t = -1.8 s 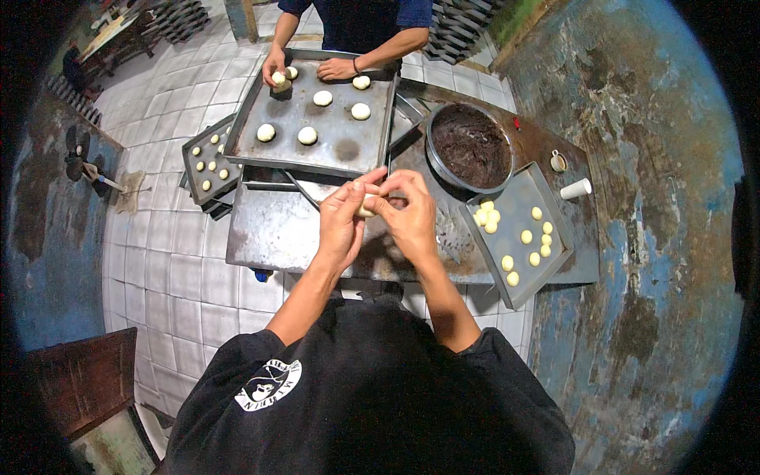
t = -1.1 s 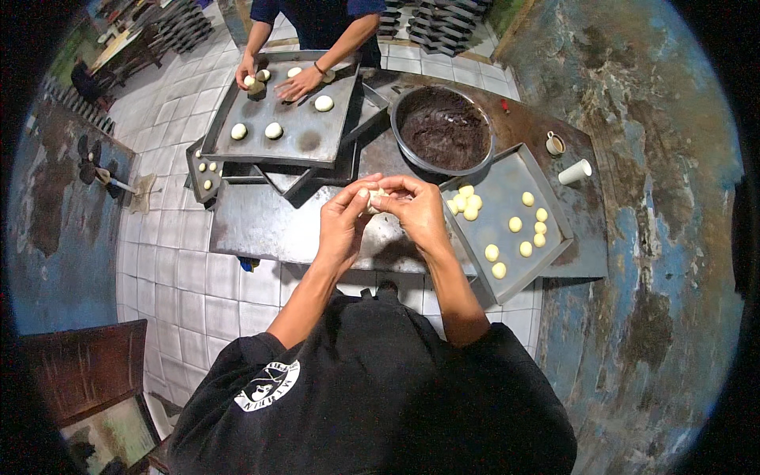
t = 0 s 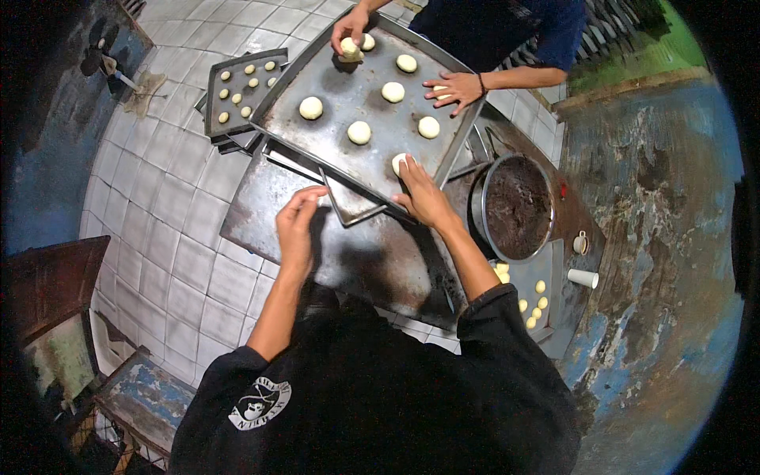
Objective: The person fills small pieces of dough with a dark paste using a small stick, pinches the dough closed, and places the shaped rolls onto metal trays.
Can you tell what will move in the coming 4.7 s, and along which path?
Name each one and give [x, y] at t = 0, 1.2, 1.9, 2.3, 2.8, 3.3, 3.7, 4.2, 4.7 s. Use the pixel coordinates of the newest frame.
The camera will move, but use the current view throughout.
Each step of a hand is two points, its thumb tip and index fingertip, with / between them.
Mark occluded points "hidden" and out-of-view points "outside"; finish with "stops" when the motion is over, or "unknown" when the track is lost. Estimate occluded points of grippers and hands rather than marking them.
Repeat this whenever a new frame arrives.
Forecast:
pale dough piece: hidden [327, 65] [399, 206] [415, 283] [406, 294] [412, 282] [468, 267] [459, 282] [434, 279]
small metal spoon (stick): hidden hidden hidden hidden [484, 264] [495, 215] [482, 274] [457, 293] [461, 312]
left hand: [312, 196]/[323, 193] [258, 181]/[265, 179] [393, 209]/[390, 203] [411, 266]/[419, 268] [404, 263]/[411, 277] [403, 266]/[410, 267] [459, 248]/[470, 252] [450, 257]/[465, 265] [436, 250]/[446, 263]
right hand: [400, 183]/[406, 161] [334, 69]/[338, 66] [423, 195]/[404, 197] [443, 271]/[422, 271] [475, 278]/[478, 276] [483, 223]/[481, 221] [476, 279]/[478, 278] [452, 300]/[450, 305] [450, 277]/[442, 256]

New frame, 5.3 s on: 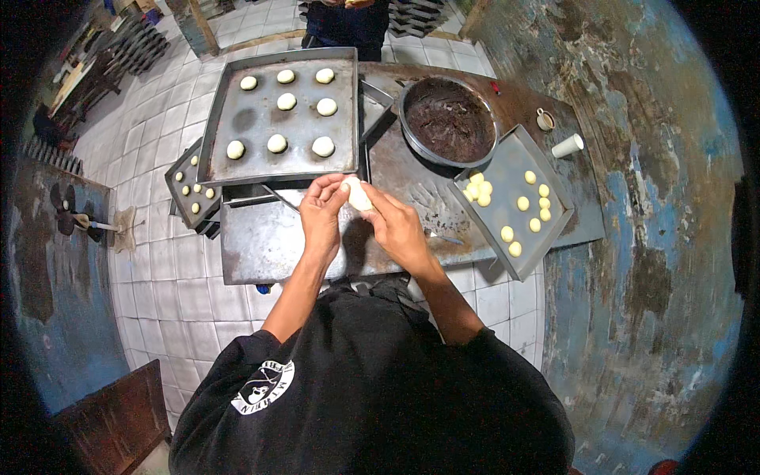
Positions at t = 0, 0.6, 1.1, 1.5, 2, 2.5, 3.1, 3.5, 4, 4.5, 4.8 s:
pale dough piece: [357, 194] [417, 210] [434, 228] [416, 225] [301, 194] [240, 115] stops
left hand: [347, 188]/[344, 177] [402, 197]/[406, 193] [416, 217]/[424, 209] [406, 209]/[412, 203] [282, 170]/[309, 168] [207, 251]/[209, 247] [221, 240]/[225, 237] [254, 220]/[259, 218] [285, 241]/[290, 239] [250, 256]/[255, 253] [229, 261]/[234, 259]
right hand: [363, 212]/[364, 189] [422, 219]/[423, 199] [442, 234]/[441, 222] [413, 219]/[411, 209] [299, 189]/[299, 176] [246, 121]/[246, 111] [247, 110]/[251, 103] [335, 189]/[336, 189] [359, 177]/[355, 174] [309, 188]/[308, 183] [288, 191]/[287, 188]

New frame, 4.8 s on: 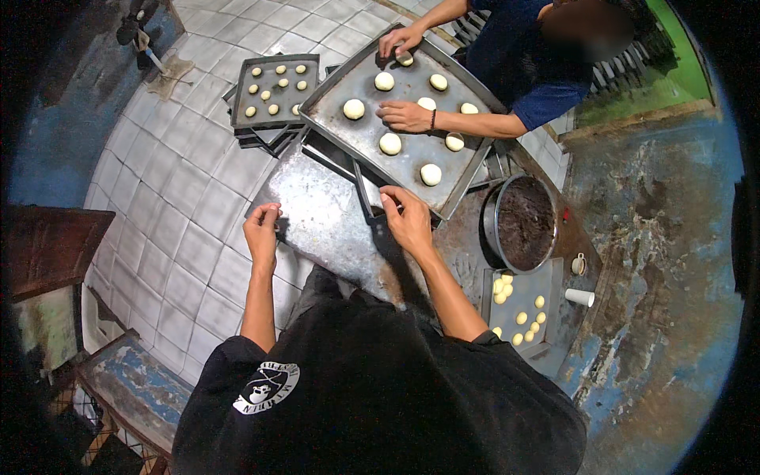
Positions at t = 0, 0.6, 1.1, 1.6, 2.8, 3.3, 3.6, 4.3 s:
pale dough piece: hidden hidden [422, 150] [425, 153] [458, 285] [458, 271] [465, 265] [480, 276]
small metal spoon (stick): hidden hidden hidden hidden [454, 301] [496, 239] [496, 247] [481, 296]
left hand: [272, 206]/[278, 207] [265, 198]/[270, 198] [262, 198]/[268, 198] [314, 187]/[318, 187] [444, 269]/[443, 271] [437, 257]/[441, 256] [447, 249]/[451, 248] [463, 248]/[476, 255]
right hand: [386, 197]/[384, 191] [378, 200]/[377, 197] [397, 183]/[400, 180] [425, 163]/[429, 157] [457, 306]/[461, 304] [501, 244]/[503, 237] [499, 253]/[502, 255] [478, 303]/[478, 306]

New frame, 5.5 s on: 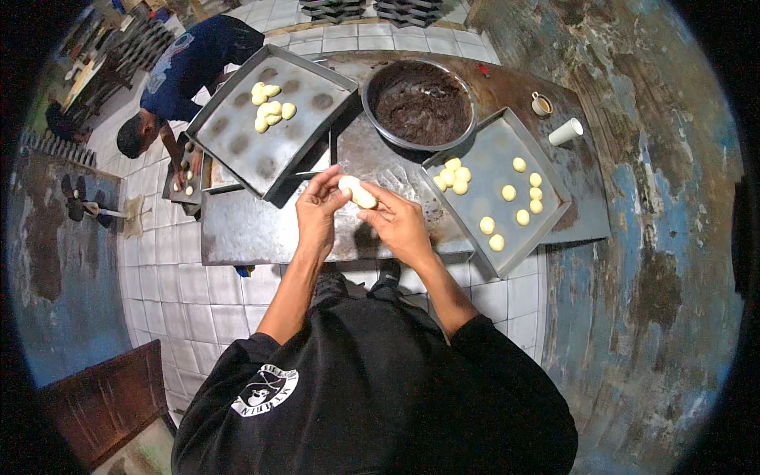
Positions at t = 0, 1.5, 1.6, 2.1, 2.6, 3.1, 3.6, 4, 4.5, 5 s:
pale dough piece: [357, 192] [365, 214] [350, 209] [275, 203] [261, 162] stops
pale dough piece: hidden hidden hidden hidden hidden hidden [289, 108] [335, 134] [388, 233] [357, 219]
small metal spoon (stick): hidden hidden hidden hidden hidden hidden hidden [379, 204] [397, 219] [408, 229]
left hand: [349, 194]/[341, 172] [349, 203]/[362, 194] [335, 193]/[345, 185] [253, 180]/[276, 171] [206, 227]/[213, 221] [194, 247]/[197, 243] [214, 200]/[217, 196] [318, 135]/[332, 134] [378, 222]/[387, 220] [344, 200]/[351, 206]
right hand: [366, 206]/[367, 189] [366, 209]/[368, 199] [351, 205]/[353, 197] [277, 189]/[278, 173] [268, 175]/[262, 158] [261, 144]/[257, 131] [291, 108]/[295, 102] [355, 118]/[343, 121] [410, 205]/[377, 220] [408, 235]/[412, 229]

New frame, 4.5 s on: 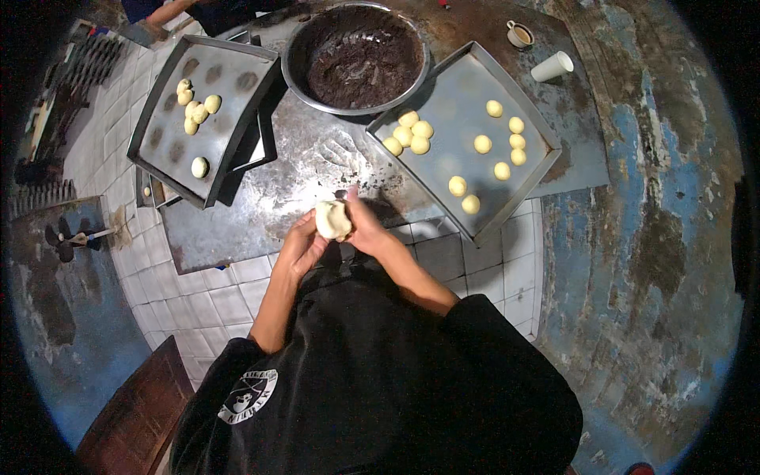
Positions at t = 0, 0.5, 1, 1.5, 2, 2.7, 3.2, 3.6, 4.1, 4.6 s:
pale dough piece: [332, 220] [299, 210] [280, 174] [277, 162] [322, 164] [329, 192] [284, 188] [237, 205] [247, 200] [269, 192]
small metal spoon (stick): [334, 208] [359, 206] [341, 80] [329, 93] [365, 186] hidden hidden hidden hidden hidden
left hand: [318, 211]/[329, 205] [281, 190]/[291, 194] [268, 175]/[276, 165] [255, 157]/[268, 148] [292, 153]/[306, 144] [287, 183]/[315, 173] [272, 198]/[258, 180] [219, 214]/[220, 192] [211, 195]/[229, 175] [241, 194]/[253, 181]
right hand: [353, 183]/[321, 205] [365, 207]/[369, 200] [374, 93]/[370, 87] [361, 108]/[363, 106] [372, 189]/[376, 191] [344, 174]/[326, 166] [290, 205]/[283, 184] [231, 210]/[234, 197] [233, 193]/[240, 182] [263, 185]/[263, 170]

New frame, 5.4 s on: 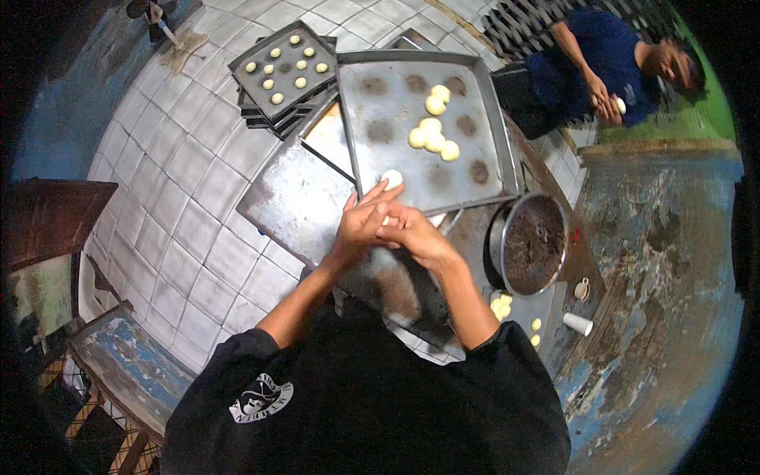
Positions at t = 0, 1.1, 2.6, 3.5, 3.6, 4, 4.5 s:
pale dough piece: [386, 220] [382, 127] stops
pale dough piece: [450, 151] [453, 169] [443, 284] [480, 318] [484, 327] [472, 334] [462, 318]
small metal spoon (stick): hidden hidden [508, 259] [458, 332] [447, 324] hidden hidden
left hand: [386, 202]/[399, 208] [366, 193]/[369, 189] [439, 263]/[441, 269] [475, 295]/[483, 299] [481, 299]/[487, 307] [457, 330]/[467, 313] [446, 299]/[446, 286]
right hand: [376, 230]/[364, 212] [454, 178]/[458, 171] [512, 264]/[511, 264] [455, 333]/[455, 333] [451, 328]/[450, 328] [454, 345]/[472, 314] [463, 330]/[469, 318]

